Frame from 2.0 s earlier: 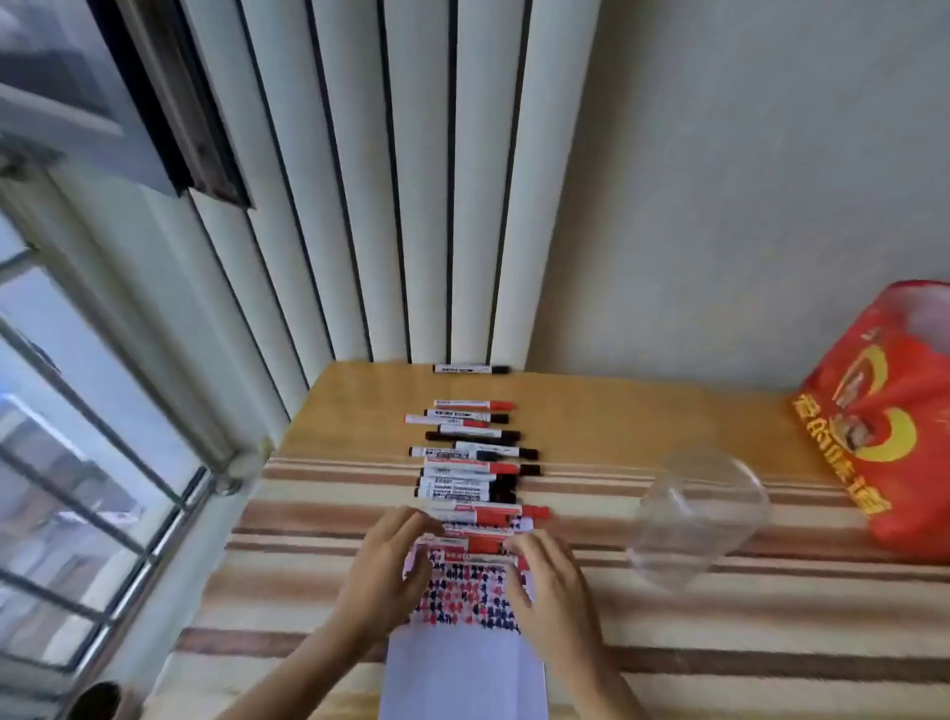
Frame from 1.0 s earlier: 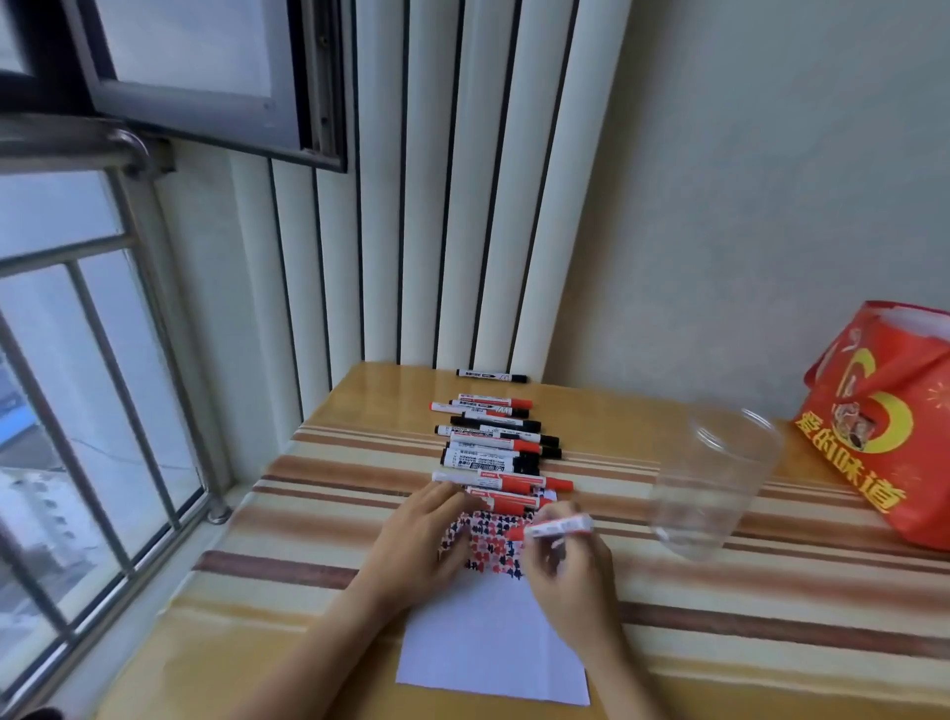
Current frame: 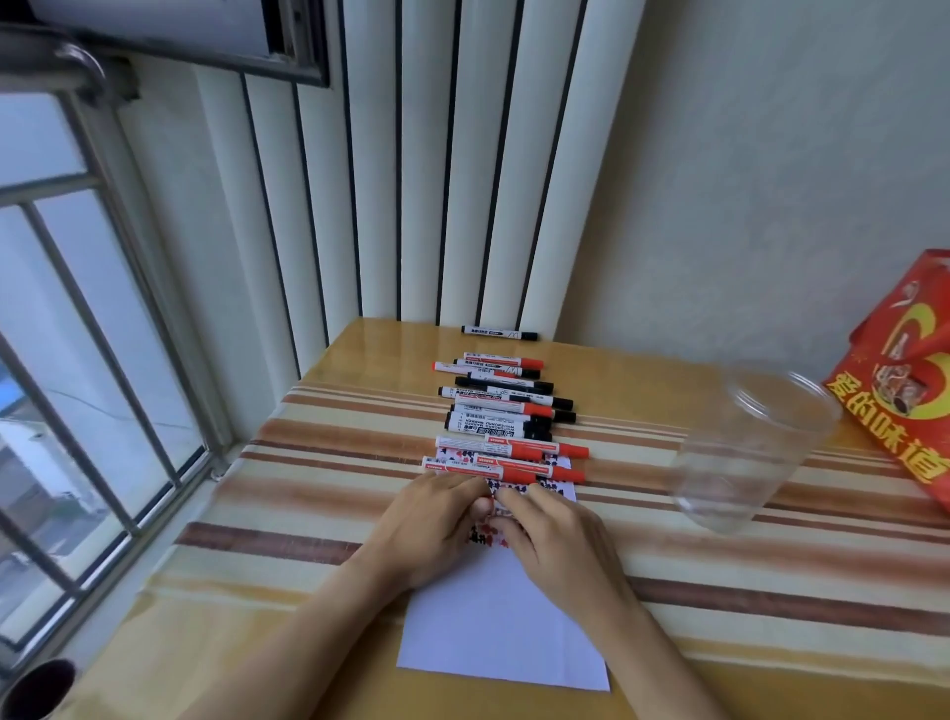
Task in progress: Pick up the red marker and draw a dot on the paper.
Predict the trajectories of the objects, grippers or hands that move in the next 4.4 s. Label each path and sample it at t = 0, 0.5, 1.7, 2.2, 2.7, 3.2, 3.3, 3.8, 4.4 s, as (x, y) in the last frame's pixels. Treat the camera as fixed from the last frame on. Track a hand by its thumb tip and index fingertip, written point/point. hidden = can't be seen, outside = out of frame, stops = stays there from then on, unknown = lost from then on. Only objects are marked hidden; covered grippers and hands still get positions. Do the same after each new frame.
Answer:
red marker: (502, 505) (512, 509) (581, 500) (531, 516) (505, 544) stops
left hand: (490, 493)/(472, 513) (483, 489)/(473, 503) (446, 559)/(451, 478) (458, 553)/(462, 477) (458, 569)/(459, 475) (456, 569)/(460, 481) stops
right hand: (496, 515)/(505, 508) (493, 508)/(517, 515) (554, 491)/(545, 488) (492, 510)/(495, 511) (467, 536)/(479, 544) stops

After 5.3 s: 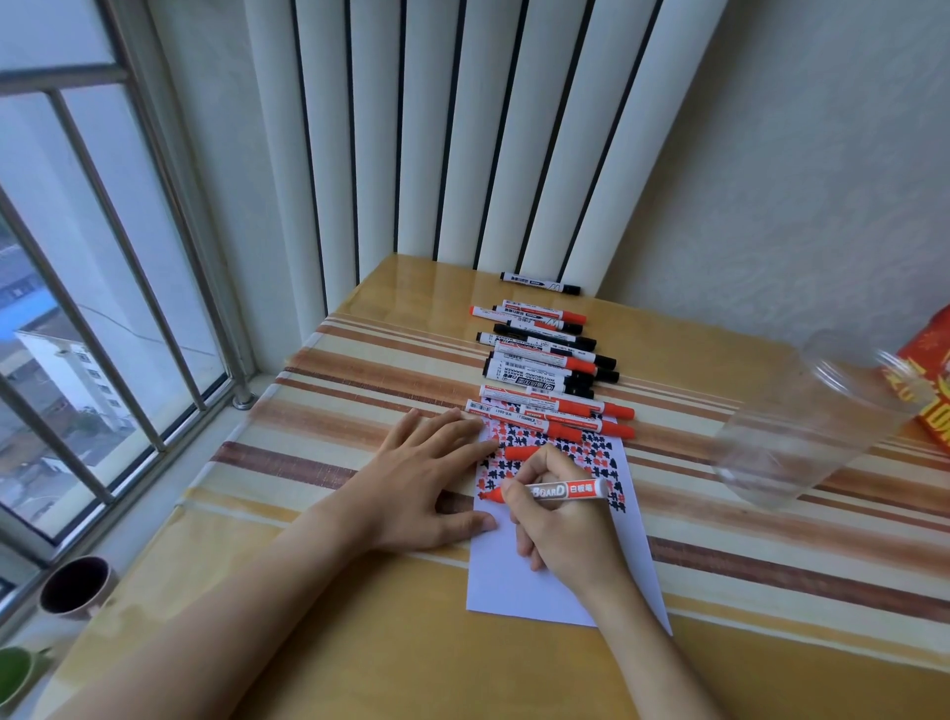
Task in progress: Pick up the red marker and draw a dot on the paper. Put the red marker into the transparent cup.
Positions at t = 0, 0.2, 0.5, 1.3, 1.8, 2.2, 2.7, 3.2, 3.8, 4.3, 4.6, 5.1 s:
red marker: (546, 491) (547, 490) (545, 490) (579, 478) (618, 470) (585, 470) (566, 469) (553, 477) (557, 466) (639, 411) (910, 337) (920, 341)
left hand: (492, 515)/(498, 431) (492, 515)/(498, 431) (492, 515)/(499, 431) (470, 454)/(486, 428) (540, 455)/(534, 443) (522, 460)/(525, 445) (501, 463)/(515, 442) (509, 466)/(498, 465) (515, 465)/(504, 458) (499, 463)/(506, 432) stops
right hand: (508, 482)/(519, 491) (508, 481)/(521, 493) (509, 481)/(521, 490) (542, 468)/(550, 481) (578, 450)/(588, 463) (557, 455)/(565, 469) (567, 455)/(567, 463) (543, 487)/(552, 475) (566, 473)/(570, 451) (655, 406)/(666, 414) (947, 346)/outside outside

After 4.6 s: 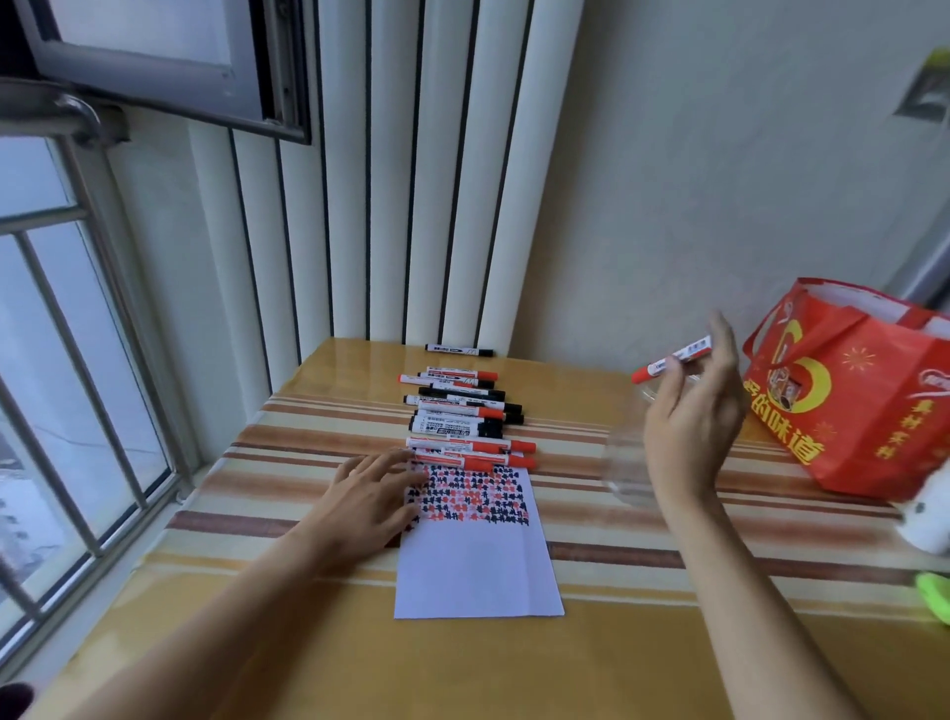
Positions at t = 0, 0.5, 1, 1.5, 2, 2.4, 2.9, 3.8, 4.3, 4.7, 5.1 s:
red marker: (674, 359) (689, 362) (621, 419) (603, 432) (583, 445) (566, 457) stops
red marker: (451, 460) (451, 460) (451, 460) (451, 460) (451, 460) (435, 455) (441, 459) (441, 506) (436, 505) (460, 476) (483, 464)
transparent plastic cup: (641, 442) (641, 442) (641, 442) (593, 437) (584, 442) stops
left hand: (417, 500)/(429, 473) (417, 503)/(427, 473) (416, 505)/(425, 473) (416, 505)/(425, 473) (416, 504)/(426, 472) (414, 503)/(421, 472) (416, 496)/(421, 475) (428, 495)/(419, 505) (421, 497)/(413, 502) (420, 486)/(415, 472) (421, 490)/(417, 452)
right hand: (683, 363)/(713, 330) (703, 366)/(699, 352) (623, 388)/(635, 370) (578, 406)/(570, 388) (566, 406)/(563, 388) (466, 457)/(460, 453) (463, 462)/(466, 463) (427, 506)/(439, 499) (423, 508)/(447, 513) (468, 481)/(469, 493) (485, 469)/(478, 461)

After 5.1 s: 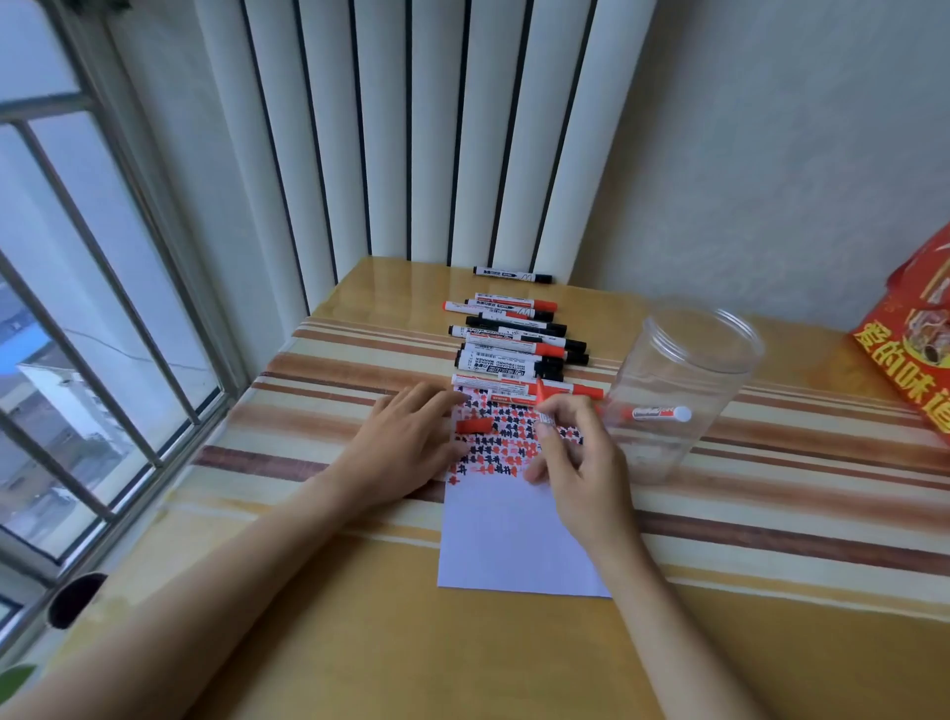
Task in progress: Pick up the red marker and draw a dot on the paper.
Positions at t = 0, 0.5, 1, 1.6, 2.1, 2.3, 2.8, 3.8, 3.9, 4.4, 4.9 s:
red marker: (543, 416) (521, 435) (528, 463) (522, 461) (524, 463) (522, 462) (525, 463) (567, 448) (561, 446) (530, 443) (521, 458)
left hand: (468, 440)/(464, 395) (450, 452)/(462, 404) (450, 447)/(462, 403) (451, 448)/(462, 404) (452, 448)/(462, 405) (452, 448)/(462, 404) (463, 439)/(466, 410) (465, 433)/(471, 416) (464, 431)/(470, 416) (466, 435)/(474, 421) (463, 443)/(475, 426)
right hand: (546, 421)/(539, 413) (519, 447)/(514, 389) (484, 457)/(488, 455) (477, 461)/(487, 471) (481, 464)/(490, 472) (479, 462)/(488, 470) (482, 465)/(491, 474) (517, 427)/(521, 434) (515, 430)/(518, 436) (537, 420)/(505, 431) (502, 464)/(516, 461)

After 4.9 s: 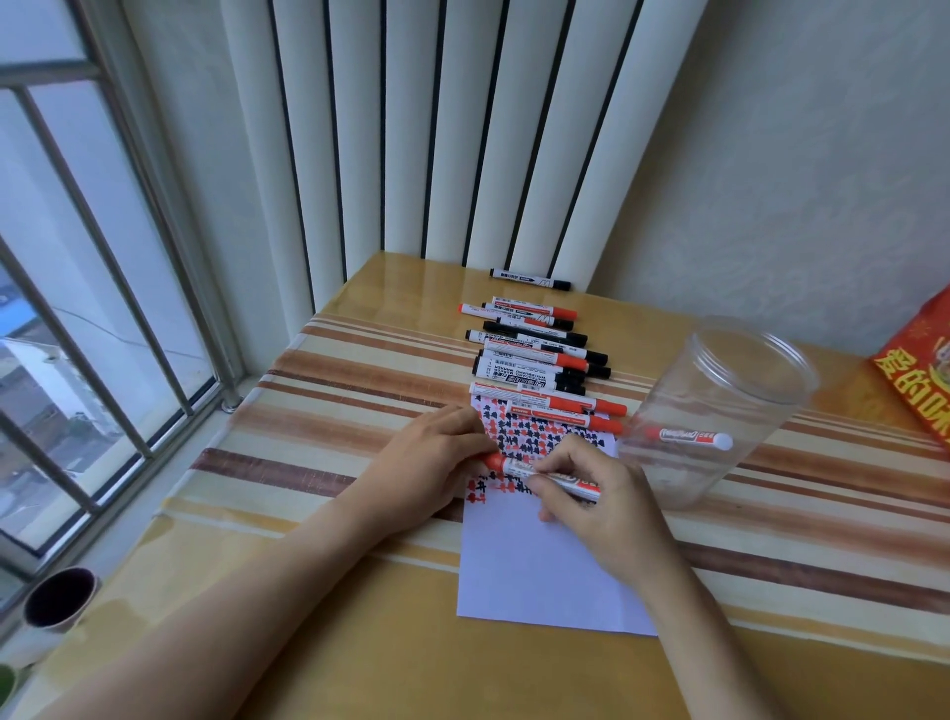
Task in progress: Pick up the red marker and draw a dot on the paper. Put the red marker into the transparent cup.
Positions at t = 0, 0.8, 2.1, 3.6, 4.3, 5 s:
red marker: (545, 477) (536, 452) hidden (671, 431) stops
red marker: (564, 417) (564, 417) (564, 417) (541, 436) (507, 457) (515, 455)
left hand: (484, 458)/(496, 441) (490, 457)/(497, 426) (475, 447)/(487, 417) (480, 436)/(488, 426) (493, 439)/(487, 450) (491, 433)/(483, 428)
right hand: (526, 483)/(542, 482) (546, 455)/(551, 449) (647, 372)/(636, 378) (559, 445)/(577, 436) (496, 463)/(512, 467) (505, 456)/(533, 477)

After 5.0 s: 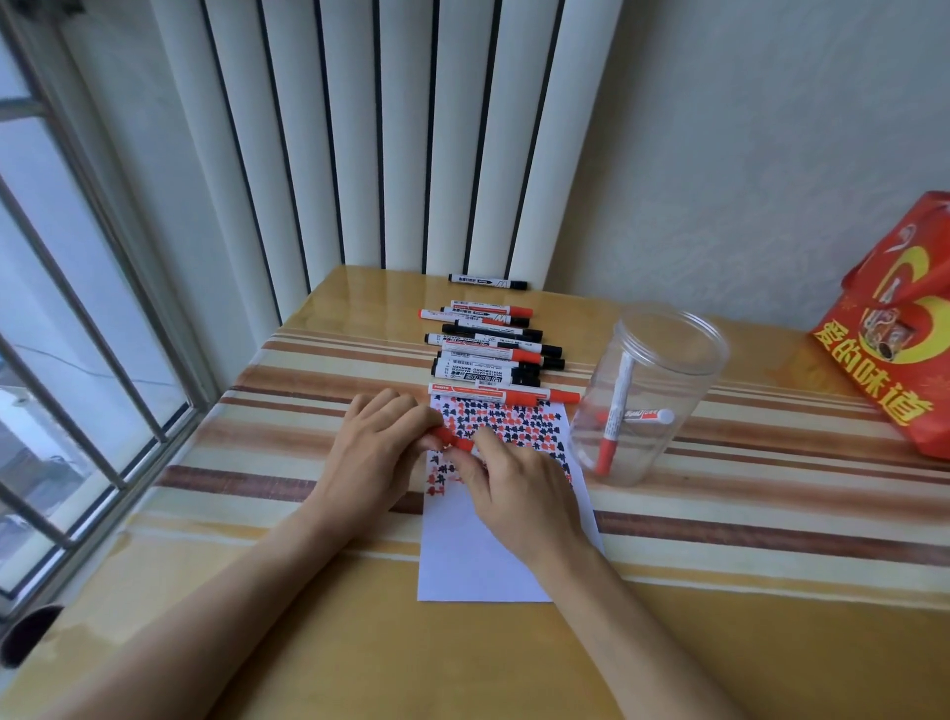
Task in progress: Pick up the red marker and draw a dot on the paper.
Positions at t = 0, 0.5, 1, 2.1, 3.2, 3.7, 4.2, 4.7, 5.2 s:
red marker: (466, 445) (506, 447) (516, 439) (496, 469) (516, 463) (496, 461) (482, 449) (470, 450) (457, 460)
left hand: (439, 425)/(436, 424) (444, 442)/(443, 410) (437, 453)/(441, 419) (440, 456)/(440, 417) (441, 453)/(448, 435) (445, 457)/(448, 441) (431, 443)/(445, 422) (422, 444)/(439, 427) (431, 462)/(445, 441)
right hand: (455, 447)/(485, 465) (509, 427)/(504, 417) (489, 439)/(495, 454) (460, 476)/(471, 480) (476, 462)/(487, 472) (460, 460)/(463, 455) (488, 455)/(482, 445) (471, 455)/(483, 453) (471, 448)/(481, 480)

